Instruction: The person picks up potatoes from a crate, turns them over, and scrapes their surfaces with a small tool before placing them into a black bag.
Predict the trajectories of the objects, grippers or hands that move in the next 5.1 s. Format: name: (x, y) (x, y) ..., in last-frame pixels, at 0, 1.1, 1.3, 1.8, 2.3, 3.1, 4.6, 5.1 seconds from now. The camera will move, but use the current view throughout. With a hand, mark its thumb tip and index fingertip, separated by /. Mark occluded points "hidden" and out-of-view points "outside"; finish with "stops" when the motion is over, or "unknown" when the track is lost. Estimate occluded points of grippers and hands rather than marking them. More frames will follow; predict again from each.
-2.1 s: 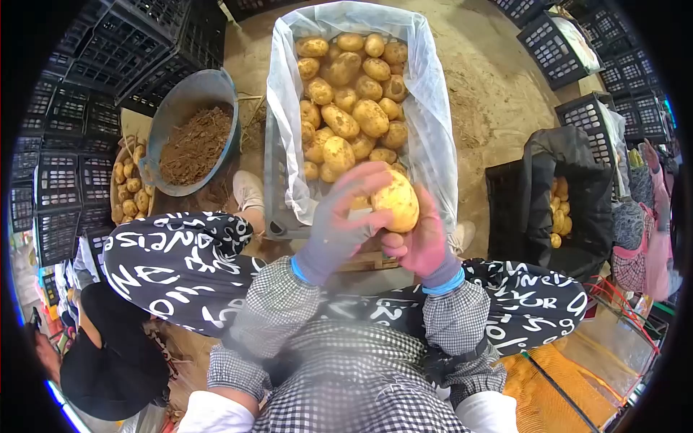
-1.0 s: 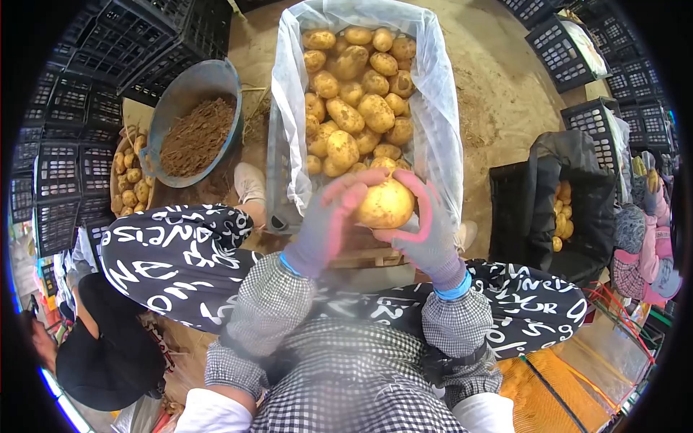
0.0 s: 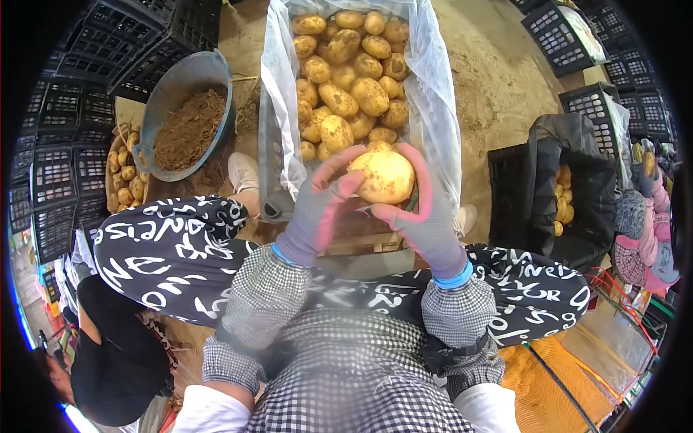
round yellow potato: (382, 176) (379, 179) (457, 153) hidden hidden hidden hidden hidden
large oval potato: hidden hidden (386, 153) (387, 139) (391, 154) (374, 177) (364, 160) (381, 162)
small scraping knife with green cord: hidden hidden hidden hidden (433, 140) hidden (365, 169) (397, 150)
left hand: (361, 175)/(365, 153) (380, 179)/(375, 154) (311, 113)/(313, 101) (387, 174)/(402, 147) (389, 135)/(386, 115) (346, 162)/(358, 148) (351, 155)/(344, 139) (377, 181)/(367, 140)
right hand: (381, 202)/(405, 151) (382, 200)/(396, 154) (464, 162)/(461, 141) (530, 165)/(530, 144) (387, 187)/(414, 139) (392, 186)/(399, 151) (382, 190)/(378, 152) (431, 163)/(404, 159)

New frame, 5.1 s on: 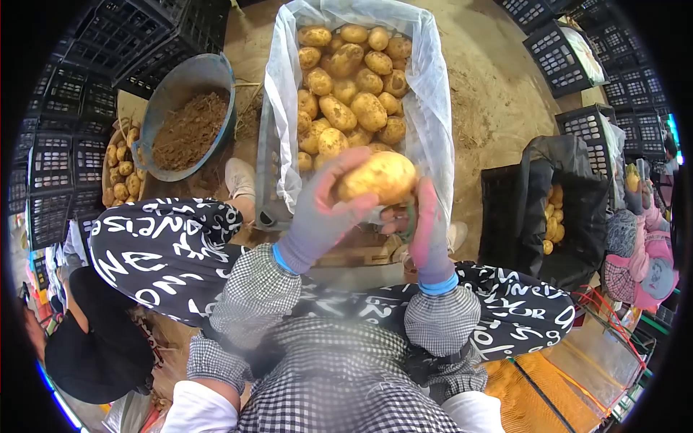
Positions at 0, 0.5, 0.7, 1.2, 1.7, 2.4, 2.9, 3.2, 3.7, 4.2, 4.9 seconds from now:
large oval potato: (377, 179) (395, 190) (392, 196) (389, 200) (392, 199) (396, 197) (398, 199) (387, 199) (379, 202) (384, 192) (387, 198)
small scraping knife with green cord: (392, 169) (428, 152) (427, 148) (423, 157) (430, 158) (428, 160) (426, 162) (430, 164) hidden hidden (438, 171)
left hand: (373, 198)/(365, 158) (386, 217)/(376, 156) (377, 225)/(380, 166) (365, 181)/(365, 161) (366, 198)/(373, 176) (381, 231)/(381, 215) (382, 237)/(396, 214) (387, 238)/(379, 165) (385, 233)/(372, 169) (384, 219)/(376, 158) (356, 167)/(374, 166)
right hand: (425, 182)/(399, 176) (413, 219)/(414, 158) (411, 224)/(411, 159) (405, 231)/(408, 167) (384, 235)/(409, 170) (419, 217)/(411, 166) (414, 224)/(415, 166) (402, 225)/(413, 167) (408, 194)/(398, 181) (418, 203)/(396, 182) (418, 209)/(407, 172)

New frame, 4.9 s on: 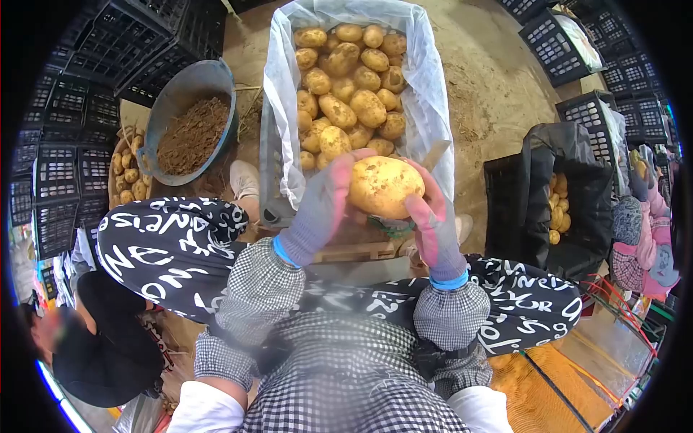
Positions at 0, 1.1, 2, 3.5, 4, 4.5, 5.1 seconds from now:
dirt-speckled oval potato: (335, 143) (365, 140) (363, 173) (379, 185) (385, 184) (398, 183) (396, 186)
small scraping knife with green cord: (433, 157) hidden (427, 142) hidden hidden hidden hidden
left hand: (351, 156)/(370, 157) (377, 136)/(357, 124) (373, 204)/(352, 146) (382, 215)/(370, 156) (366, 177)/(374, 155) (382, 207)/(386, 175) (381, 197)/(383, 160)
right hand: (414, 194)/(404, 160) (484, 169)/(487, 150) (423, 185)/(425, 152) (408, 186)/(394, 168) (418, 190)/(398, 167) (437, 178)/(404, 167) (423, 184)/(400, 175)

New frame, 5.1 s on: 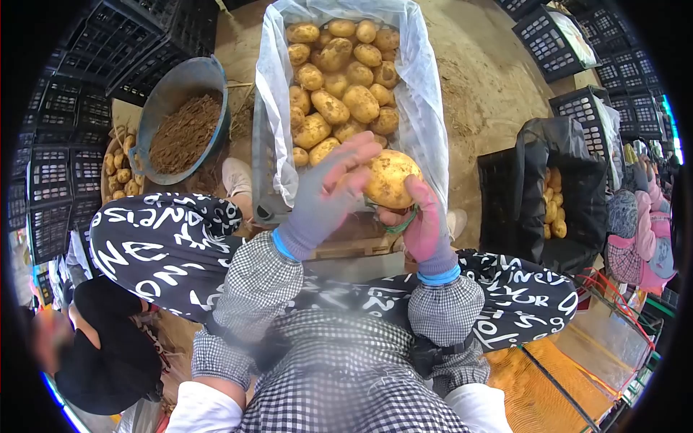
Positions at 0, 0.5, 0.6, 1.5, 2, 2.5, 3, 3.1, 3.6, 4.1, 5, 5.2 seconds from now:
dirt-speckled oval potato: (391, 180) (388, 172) (380, 176) (370, 177) (366, 173) (360, 172) (367, 179) (366, 182) (366, 174) (510, 161) (498, 188) (498, 188)
small round potato: hidden hidden hidden hidden hidden hidden hidden hidden hidden (359, 159) (401, 150) (421, 162)
small scraping knife with green cord: hidden (423, 152) (427, 155) (431, 142) (387, 166) (363, 190) (367, 174) (383, 163) (433, 146) (435, 149) (438, 154) (465, 140)
left hand: (375, 190)/(377, 153) (362, 170)/(357, 142) (377, 184)/(369, 148) (373, 216)/(360, 143) (373, 210)/(355, 141) (366, 207)/(348, 140) (367, 211)/(363, 147) (368, 214)/(364, 149) (370, 211)/(357, 146) (365, 99)/(368, 98) (410, 179)/(411, 127) (426, 191)/(423, 135)
right hand: (417, 177)/(394, 169) (408, 176)/(409, 157) (405, 182)/(407, 160) (414, 178)/(424, 142) (396, 191)/(396, 160) (385, 207)/(374, 179) (386, 194)/(379, 168) (390, 194)/(384, 165) (434, 174)/(428, 150) (528, 172)/(516, 154) (442, 166)/(438, 149) (435, 175)/(432, 143)

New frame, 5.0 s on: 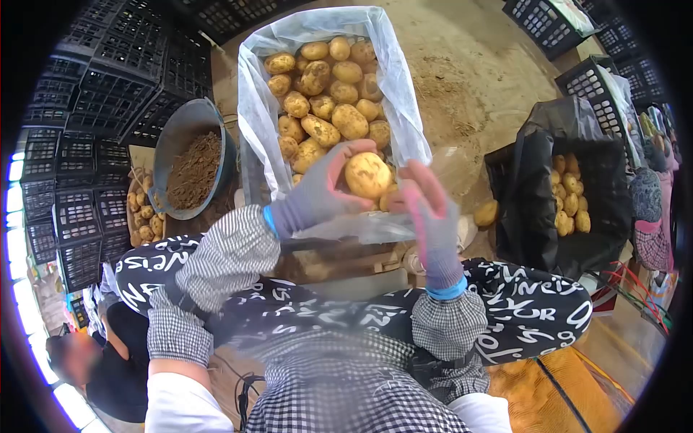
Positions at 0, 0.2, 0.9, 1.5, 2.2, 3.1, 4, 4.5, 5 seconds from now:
dirt-speckled oval potato: (486, 213) (486, 213) (486, 213) (486, 213) (486, 213) (486, 213) (602, 167) hidden hidden
small round potato: (368, 175) (380, 189) (349, 206) (356, 211) (515, 174) hidden hidden hidden hidden
small oval potato: hidden hidden hidden hidden hidden (407, 118) (506, 125) (540, 281) hidden
small scraping knife with green cord: (407, 173) (422, 158) (392, 170) (389, 168) hidden hidden hidden (605, 228) hidden
left hand: (374, 207)/(374, 150) (378, 223)/(378, 160) (339, 227)/(350, 183) (351, 241)/(350, 182) (334, 193)/(332, 160) (424, 121)/(421, 98) (514, 142)/(513, 129) (355, 115)/(386, 115) (343, 89)/(364, 85)
right hand: (410, 187)/(409, 167) (387, 204)/(391, 166) (354, 230)/(365, 186) (349, 241)/(370, 178) (502, 183)/(517, 162) (487, 184)/(485, 175) (570, 195)/(582, 170) (492, 302)/(589, 247) unknown

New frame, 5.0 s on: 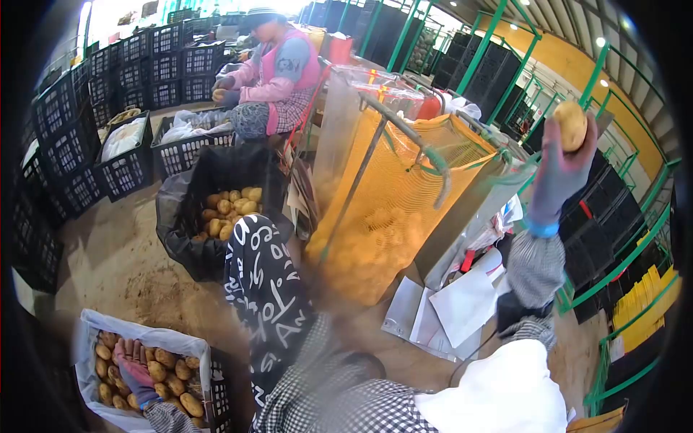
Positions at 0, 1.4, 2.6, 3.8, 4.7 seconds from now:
oblong yellow potato: (192, 404) (181, 384) (164, 371) (165, 365) (172, 379)
small scraping knife with green cord: (601, 124) (139, 288) hidden (145, 352) (150, 363)
left hand: (116, 350)/(120, 339) (174, 376)/(181, 386) (150, 382)/(147, 372) (160, 383)/(152, 378) (150, 390)/(155, 381)
right hand: (552, 118)/(583, 113) (154, 296)/(144, 298) (155, 360)/(156, 367) (178, 375)/(155, 359) (178, 389)/(156, 372)

